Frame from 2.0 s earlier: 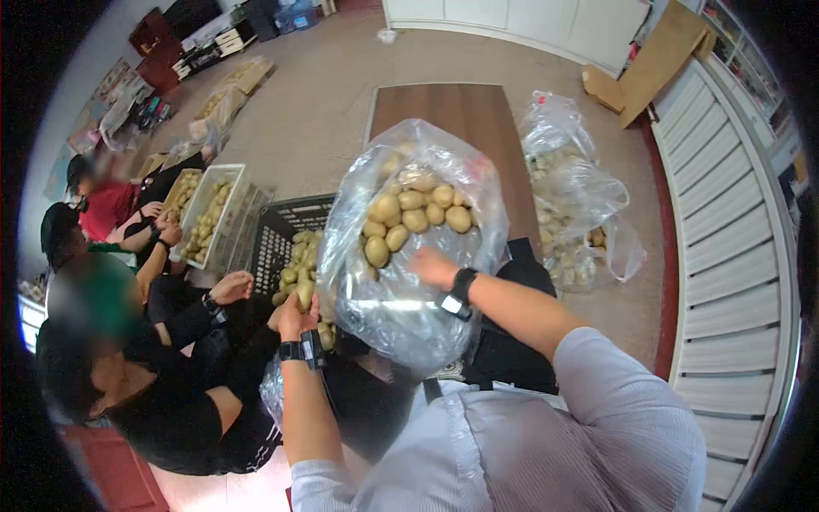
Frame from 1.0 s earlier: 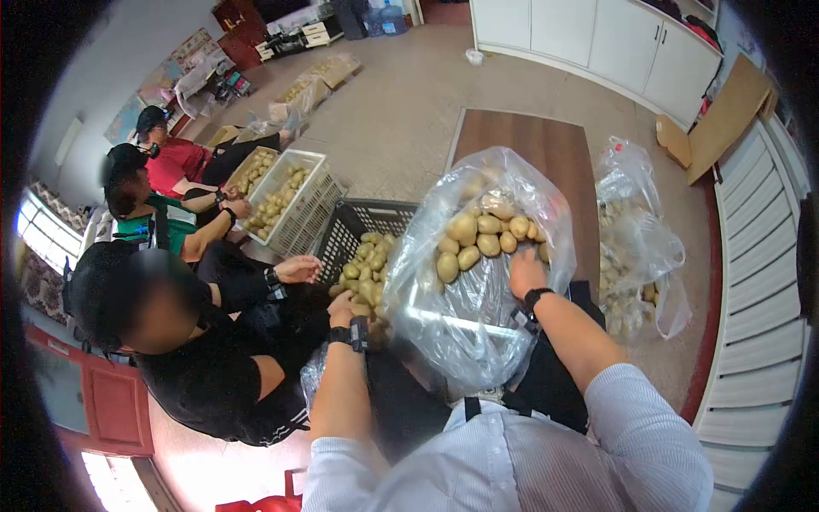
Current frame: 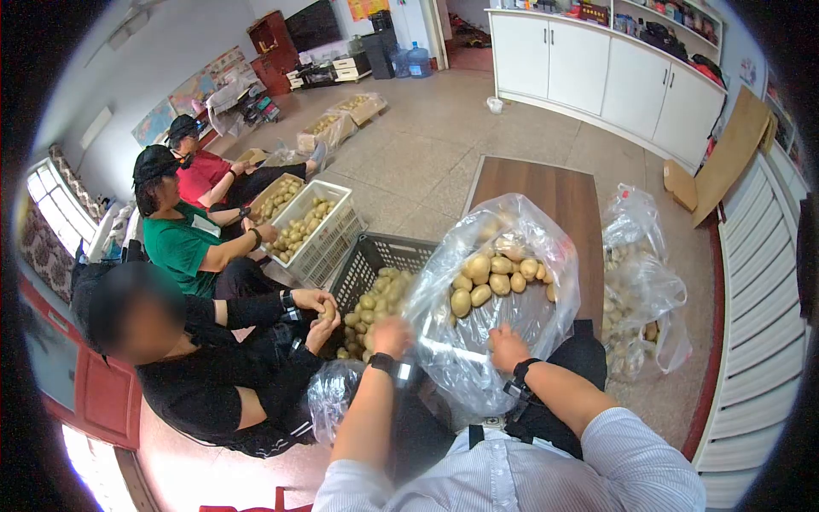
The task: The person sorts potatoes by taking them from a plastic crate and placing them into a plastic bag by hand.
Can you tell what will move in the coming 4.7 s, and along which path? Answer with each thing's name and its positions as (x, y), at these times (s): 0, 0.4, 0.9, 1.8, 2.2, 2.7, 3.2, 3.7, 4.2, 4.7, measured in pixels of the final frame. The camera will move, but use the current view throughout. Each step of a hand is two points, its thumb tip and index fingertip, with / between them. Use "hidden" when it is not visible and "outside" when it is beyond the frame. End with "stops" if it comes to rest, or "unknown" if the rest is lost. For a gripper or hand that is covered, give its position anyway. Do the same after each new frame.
yellow potato: (499, 333) (476, 337) (443, 345) (378, 333) hidden hidden hidden hidden hidden hidden
small greenish potato: (552, 293) (552, 293) hidden hidden hidden hidden (545, 288) (543, 291) (533, 296) (493, 332)
left hand: (404, 326)/(405, 328) (426, 326)/(427, 326) (438, 324)/(446, 333) (371, 324)/(372, 326) (371, 339)/(369, 336) (367, 339)/(363, 340) (374, 342)/(371, 340) (374, 324)/(378, 329) (383, 325)/(377, 329) (376, 322)/(376, 321)
right hand: (497, 352)/(495, 336) (471, 345)/(477, 336) (448, 331)/(451, 332) (542, 285)/(546, 277) (544, 288)/(549, 288) (545, 287)/(552, 285) (544, 287)/(550, 280) (539, 297)/(551, 284) (531, 303)/(553, 283) (498, 345)/(500, 322)

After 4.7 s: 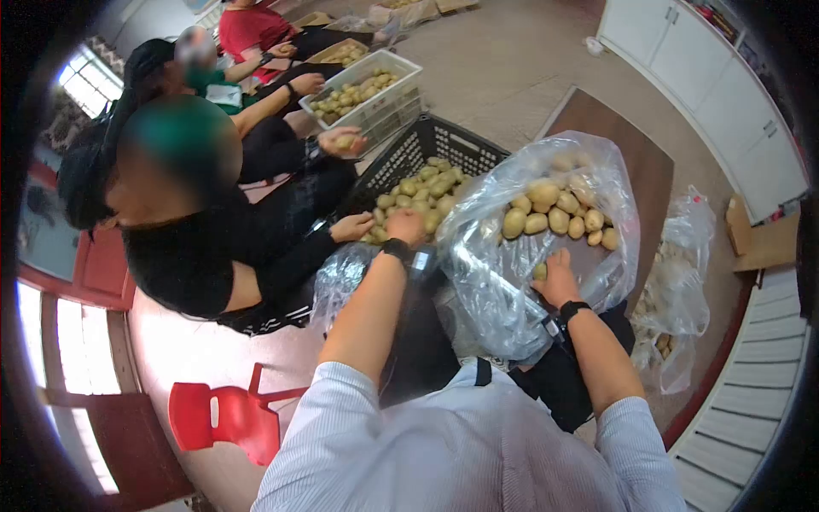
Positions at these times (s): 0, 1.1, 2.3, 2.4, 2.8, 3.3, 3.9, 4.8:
small greenish potato: (540, 271) (506, 273) hidden hidden hidden hidden hidden hidden
small yellow potato: (610, 237) (610, 237) (539, 253) (539, 253) (541, 256) (543, 258) (536, 263) (518, 266)
left hand: (416, 214)/(415, 212) (488, 260)/(487, 264) (405, 218)/(414, 213) (407, 219)/(414, 215) (418, 220)/(422, 213) (403, 238)/(397, 234) (405, 225)/(397, 221) (446, 219)/(446, 219)
right hand: (537, 286)/(549, 262) (505, 283)/(514, 266) (543, 272)/(541, 257) (544, 272)/(542, 260) (545, 276)/(543, 262) (547, 278)/(546, 261) (542, 284)/(542, 268) (512, 272)/(521, 269)

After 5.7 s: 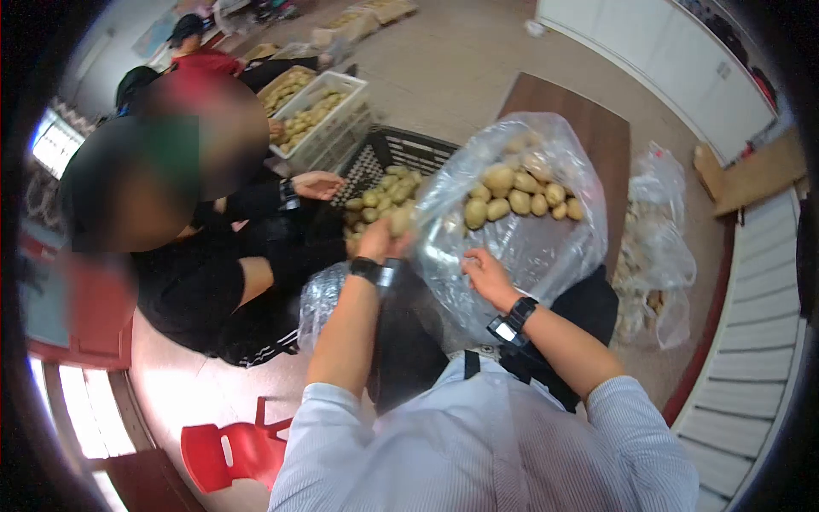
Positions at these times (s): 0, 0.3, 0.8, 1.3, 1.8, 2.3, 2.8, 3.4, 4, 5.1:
clear plastic bag of potatoes: (509, 228) (511, 224) (515, 225) (529, 218) (531, 217) (528, 222) (524, 228) (515, 233) (514, 234) (504, 231)
small yellow potato: (401, 220) (368, 229) hidden hidden hidden hidden hidden hidden hidden hidden
left hand: (391, 217)/(399, 217) (381, 232)/(373, 228) (455, 257)/(443, 265) (503, 280)/(493, 289) (502, 288)/(497, 289) (494, 292)/(496, 299) (490, 303)/(491, 306) (453, 266)/(450, 268) (432, 217)/(434, 215) (430, 223)/(422, 218)
right hand: (466, 262)/(468, 255) (487, 286)/(492, 278) (505, 288)/(517, 275) (502, 293)/(512, 280) (517, 282)/(530, 272) (504, 267)/(503, 285) (497, 288)/(497, 298) (491, 301)/(500, 307) (488, 271)/(488, 260) (467, 253)/(459, 222)

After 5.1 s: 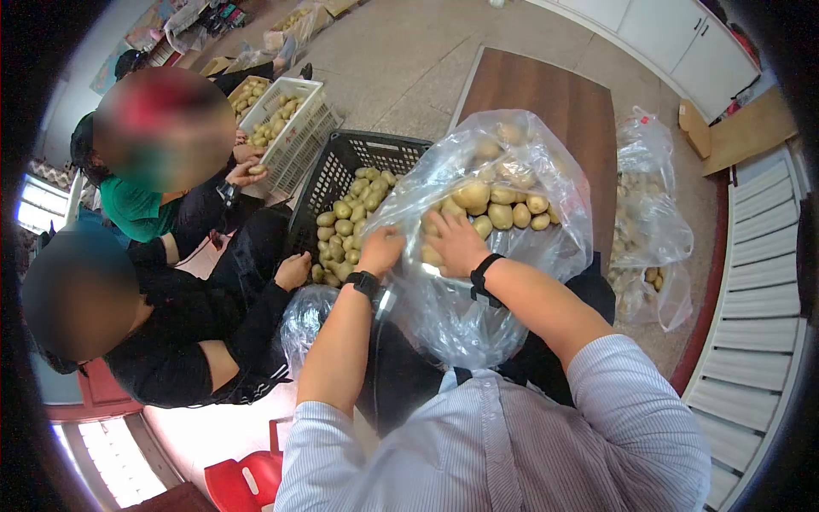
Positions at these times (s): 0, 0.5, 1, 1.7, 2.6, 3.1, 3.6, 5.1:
oval yellow potato: (433, 255) (443, 270) (444, 277) (441, 271) (369, 235) (343, 242) (361, 235) hidden
left hand: (401, 239)/(394, 232) (402, 247)/(398, 248) (422, 256)/(416, 254) (435, 259)/(434, 260) (350, 224)/(369, 224) (327, 236)/(329, 237) (345, 255)/(338, 253) (388, 236)/(389, 236)
right hand: (446, 265)/(433, 234) (454, 281)/(441, 255) (454, 275)/(445, 262) (438, 284)/(436, 258) (447, 274)/(446, 260) (450, 271)/(436, 259) (457, 272)/(447, 260) (437, 249)/(430, 251)

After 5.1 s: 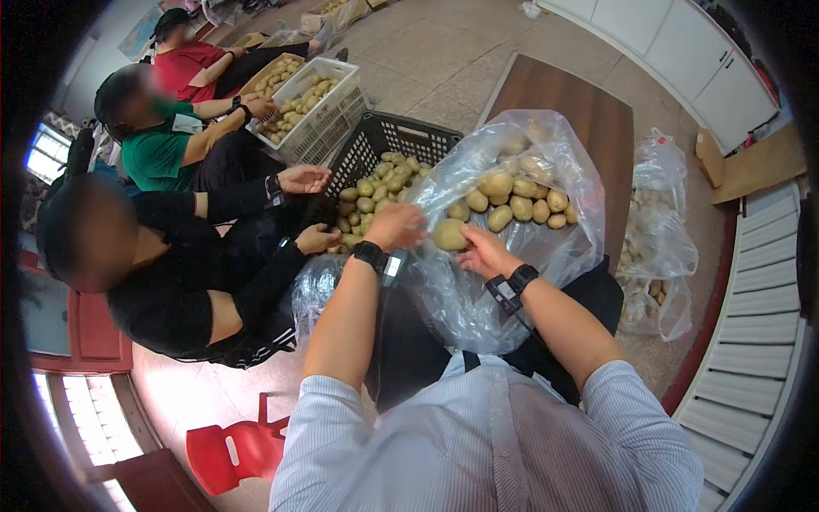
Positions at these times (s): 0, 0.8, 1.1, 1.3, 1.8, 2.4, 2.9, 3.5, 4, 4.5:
plump yellow potato: (450, 234) (394, 210) (385, 211) hidden hidden hidden hidden hidden hidden hidden
oval yellow potato: (458, 210) (458, 210) (457, 212) (455, 212) (457, 221) (468, 243) (481, 249) (463, 239) (460, 244) (435, 222)
left hand: (417, 208)/(417, 210) (385, 195)/(388, 197) (378, 209)/(376, 208) (378, 220)/(374, 215) (373, 227)/(370, 227) (385, 204)/(383, 203) (410, 207)/(412, 206) (452, 225)/(450, 228) (459, 229)/(453, 240) (435, 213)/(435, 211)
right hand: (463, 227)/(454, 229) (464, 242)/(464, 225) (466, 219)/(463, 207) (461, 214)/(457, 210) (470, 232)/(461, 214) (476, 259)/(467, 245) (481, 269)/(475, 254) (462, 239)/(456, 235) (455, 246)/(454, 237) (461, 249)/(458, 254)

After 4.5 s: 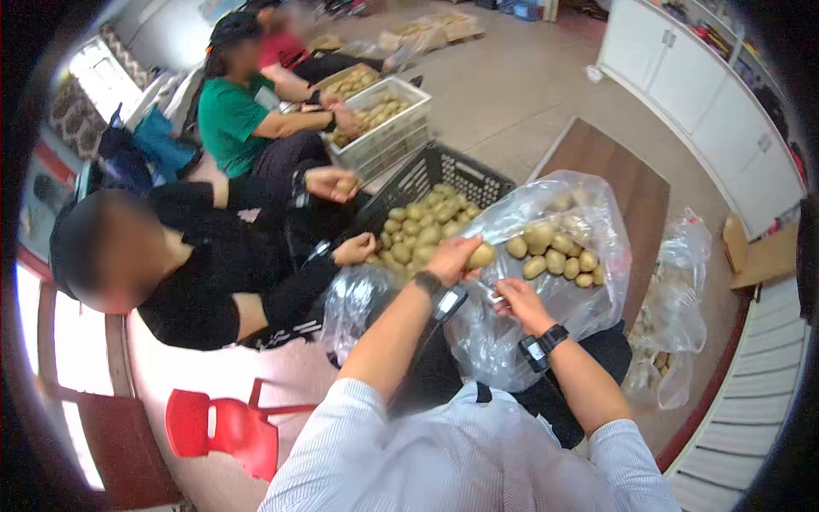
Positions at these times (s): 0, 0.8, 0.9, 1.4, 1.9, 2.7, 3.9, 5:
oval yellow potato: (480, 256) (429, 253) (429, 253) hidden hidden hidden hidden hidden
large yellow potato: (539, 236) (539, 236) (539, 236) (537, 235) (533, 237) (533, 258) (480, 258) (418, 238)
left hand: (484, 248)/(482, 247) (409, 228)/(407, 233) (414, 234)/(405, 234) (405, 252)/(399, 250) (419, 224)/(421, 227) (432, 229)/(434, 228) (479, 238)/(482, 246) (421, 245)/(412, 236)
right hand: (499, 284)/(495, 289) (519, 291)/(526, 278) (531, 284)/(538, 269) (537, 250)/(556, 230) (535, 248)/(547, 225) (531, 270)/(553, 245) (491, 256)/(490, 249) (526, 292)/(530, 277)

